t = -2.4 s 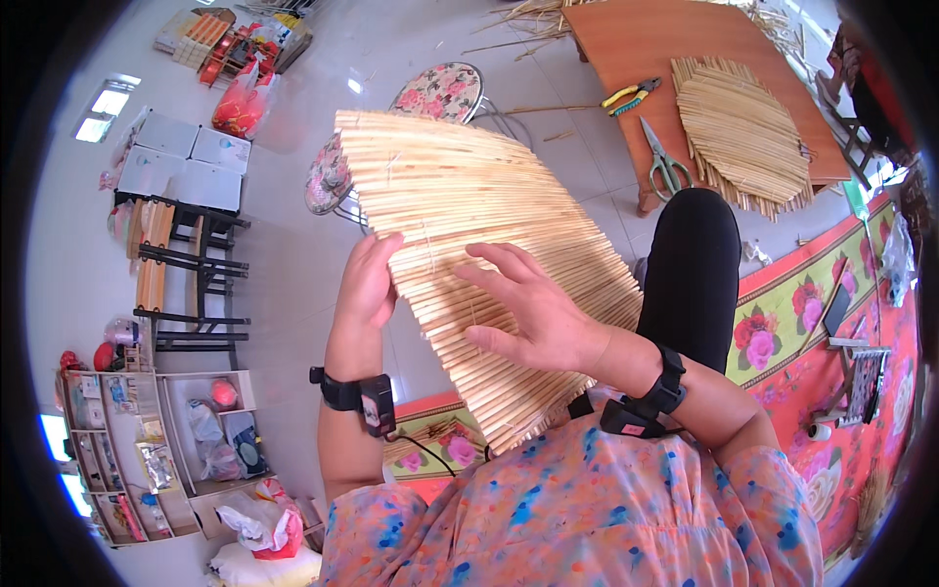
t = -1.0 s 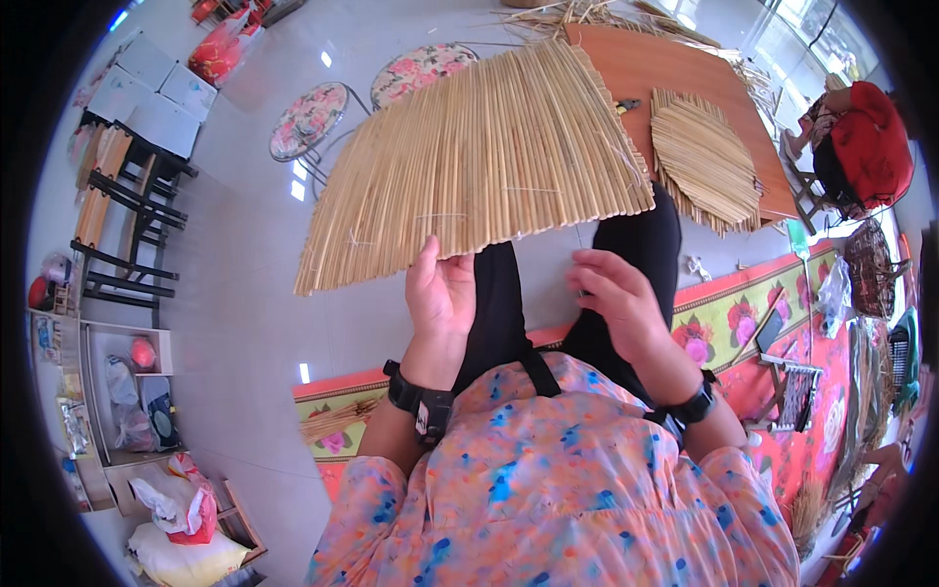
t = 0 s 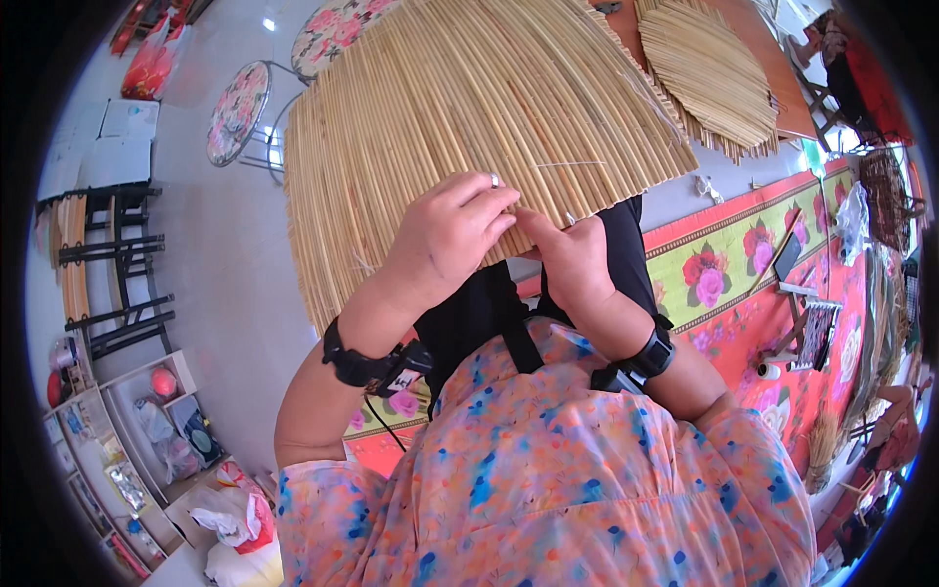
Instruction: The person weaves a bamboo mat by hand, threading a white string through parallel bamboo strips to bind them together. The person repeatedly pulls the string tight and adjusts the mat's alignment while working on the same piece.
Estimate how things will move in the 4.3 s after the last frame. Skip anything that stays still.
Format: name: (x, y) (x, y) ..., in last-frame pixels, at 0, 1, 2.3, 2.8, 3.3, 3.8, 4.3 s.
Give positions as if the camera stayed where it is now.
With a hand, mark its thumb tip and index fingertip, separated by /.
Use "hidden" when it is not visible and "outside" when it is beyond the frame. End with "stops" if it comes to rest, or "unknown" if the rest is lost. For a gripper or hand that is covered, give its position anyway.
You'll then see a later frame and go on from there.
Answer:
large bamboo strip mat: (469, 125) (464, 131) (497, 122) (514, 87) (769, 38) (777, 85) (545, 79)
white string: (525, 205) hidden (506, 210) (531, 199) (723, 273) (672, 320) (556, 213)
right hand: (522, 204)/(518, 224) (520, 216)/(525, 211) (522, 218)/(530, 244) (527, 194)/(518, 191) (669, 167)/(672, 148) (671, 261)/(678, 242) (570, 201)/(573, 172)

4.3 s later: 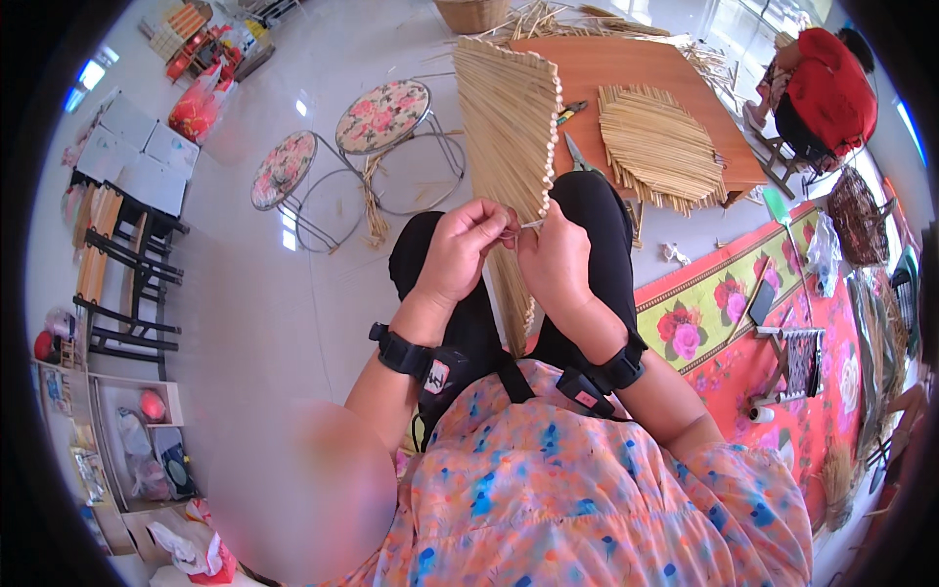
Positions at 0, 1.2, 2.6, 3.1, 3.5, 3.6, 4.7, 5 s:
large bamboo strip mat: (509, 147) (497, 154) (503, 155) (505, 155) (503, 157) (501, 157) (416, 150) (418, 152)
white string: (516, 229) (472, 227) (481, 224) (481, 224) (484, 224) (482, 225) hidden hidden
left hand: (500, 213)/(510, 220) (457, 230)/(453, 225) (468, 239)/(467, 228) (468, 239)/(466, 226) (465, 236)/(467, 225) (464, 238)/(467, 226) (389, 268)/(382, 234) (369, 275)/(340, 231)
right hand: (529, 228)/(531, 208) (518, 227)/(528, 208) (526, 227)/(536, 216) (526, 228)/(535, 217) (526, 229)/(535, 218) (522, 229)/(531, 218) (461, 282)/(464, 235) (461, 281)/(465, 229)

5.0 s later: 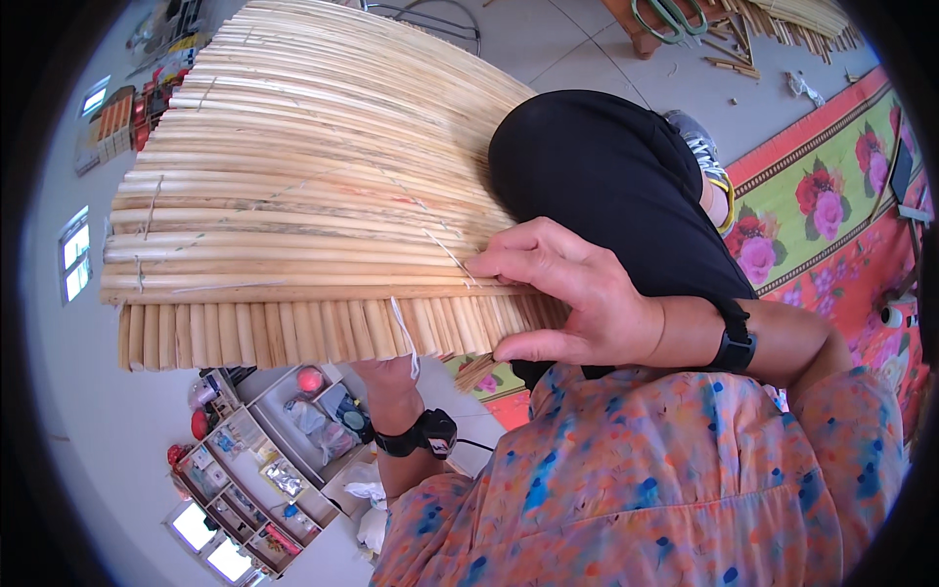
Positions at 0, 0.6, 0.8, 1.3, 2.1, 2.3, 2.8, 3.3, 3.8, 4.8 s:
large bamboo strip mat: (323, 191) (311, 196) (303, 203) (306, 200) (305, 205) (303, 202) (319, 189) stops
left hand: (401, 313)/(340, 285) (410, 318)/(384, 282) (413, 321)/(376, 282) (416, 312)/(366, 272) (418, 314)/(381, 276) (417, 312)/(371, 277) (421, 307)/(365, 269) (416, 308)/(368, 269) (412, 311)/(373, 273) (264, 294)/(244, 237)
right hand: (498, 357)/(472, 270) (501, 359)/(457, 281) (496, 363)/(453, 285) (497, 364)/(454, 280) (493, 358)/(452, 280) (493, 365)/(451, 281) (491, 356)/(444, 277) (499, 354)/(462, 268) (491, 365)/(449, 262) (490, 319)/(445, 247)

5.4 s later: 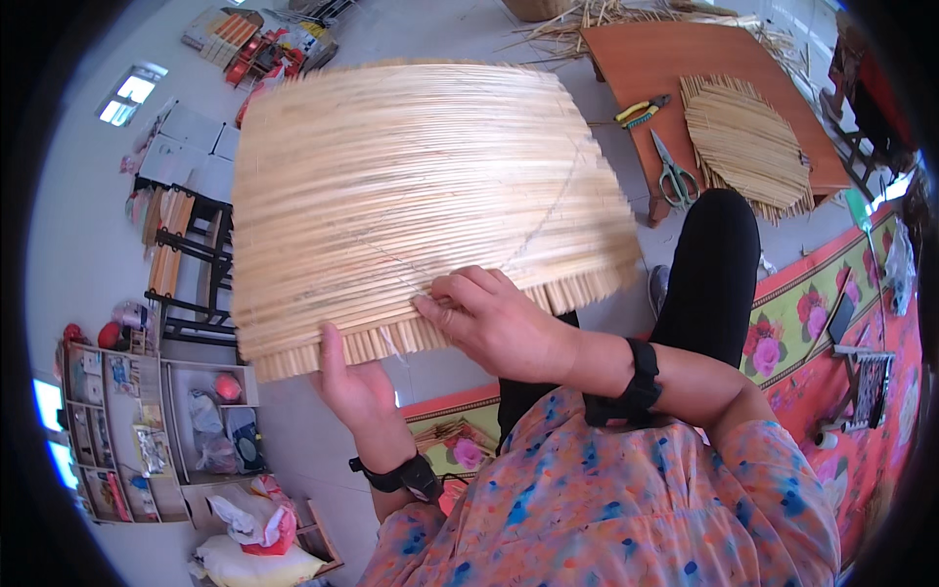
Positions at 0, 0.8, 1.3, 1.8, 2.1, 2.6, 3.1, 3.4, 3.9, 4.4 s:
large bamboo strip mat: (425, 198) (493, 224) (506, 226) (525, 223) (524, 221) (522, 228) (526, 229) stops
white string: hidden hidden hidden hidden hidden (497, 243) (491, 261) (558, 262) (494, 239) (496, 258)
left hand: (330, 319)/(311, 294) (474, 317)/(490, 294) (514, 392)/(548, 383) (555, 286)/(558, 265) (566, 278)/(566, 265) (488, 260)/(478, 255) (344, 235)/(348, 227) (547, 270)/(550, 251) (451, 227)/(455, 219) (547, 264)/(551, 249)
right hand: (461, 332)/(425, 298) (536, 273)/(531, 291) (548, 280)/(546, 292) (575, 280)/(578, 297) (572, 288)/(583, 298) (583, 286)/(594, 295) (575, 287)/(588, 290) stops

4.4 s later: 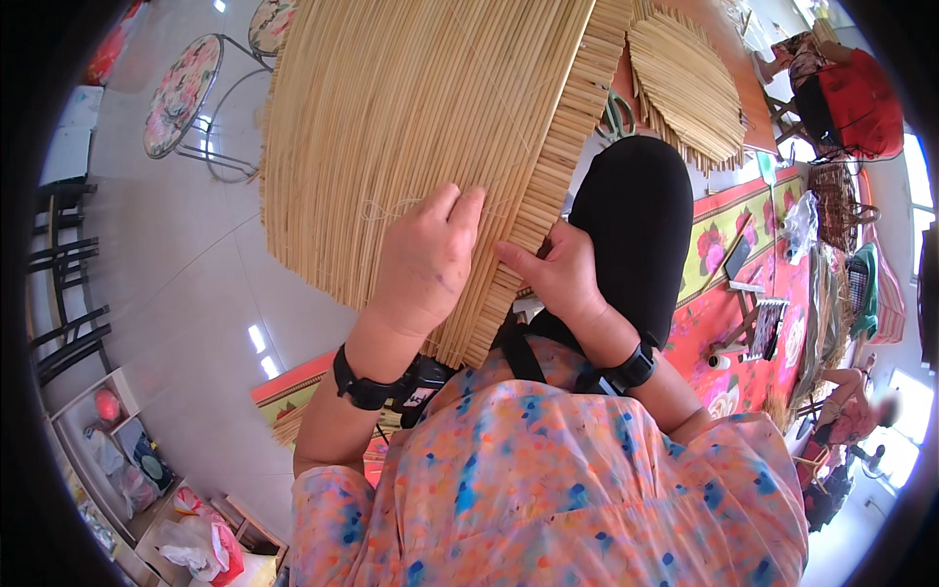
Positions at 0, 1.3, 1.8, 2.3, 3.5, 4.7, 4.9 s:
large bamboo strip mat: (425, 147) (429, 155) (431, 160) (433, 156) (415, 158) (428, 137) (453, 121)
white string: (389, 210) (388, 223) (397, 233) (488, 238) hidden (483, 209) (466, 212)
metal sewing needle: hidden hidden hidden (493, 230) hidden (486, 203) (478, 217)
left hand: (467, 216)/(475, 196) (461, 260)/(456, 249) (485, 252)/(480, 241) (481, 227)/(479, 246) (469, 236)/(475, 213) (449, 224)/(465, 198) (408, 227)/(427, 192)
right hand: (495, 247)/(508, 233) (503, 241)/(512, 228) (504, 245)/(510, 228) (499, 247)/(502, 230) (501, 231)/(511, 207) (492, 221)/(485, 214) (520, 215)/(508, 204)

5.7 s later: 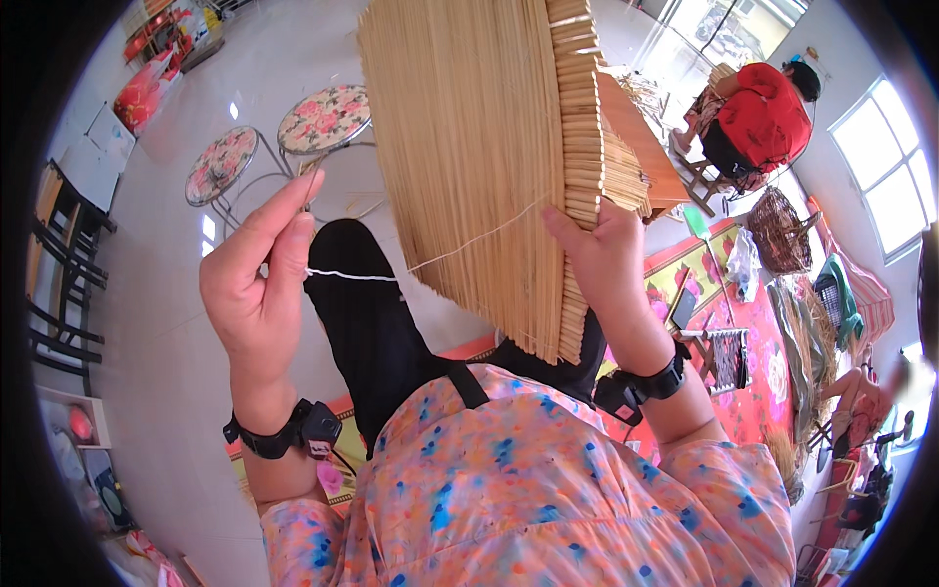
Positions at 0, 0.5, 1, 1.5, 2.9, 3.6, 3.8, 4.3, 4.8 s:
large bamboo strip mat: (484, 169) (481, 204) (462, 208) (440, 202) (448, 198) (447, 199) (441, 197) (427, 182) (425, 185)
white string: (411, 270) (384, 275) (331, 222) (425, 202) (364, 246) (366, 237) (370, 240) (382, 249) (375, 254)
metal sewing needle: (311, 188) (351, 184) (226, 152) (427, 197) (456, 199) (456, 197) (450, 205) hidden hidden
left hand: (299, 217)/(306, 172) (339, 216)/(343, 184) (239, 183)/(238, 154) (410, 222)/(416, 203) (435, 222)/(443, 207) (435, 219)/(441, 205) (428, 220)/(435, 210) (381, 238)/(392, 222) (367, 240)/(378, 228)
right hand: (548, 211)/(559, 216) (525, 209)/(542, 212) (487, 221)/(501, 220) (466, 214)/(478, 213) (480, 213)/(480, 207) (477, 215)/(477, 208) (467, 221)/(468, 214) (428, 226)/(434, 206) (442, 233)/(429, 205)

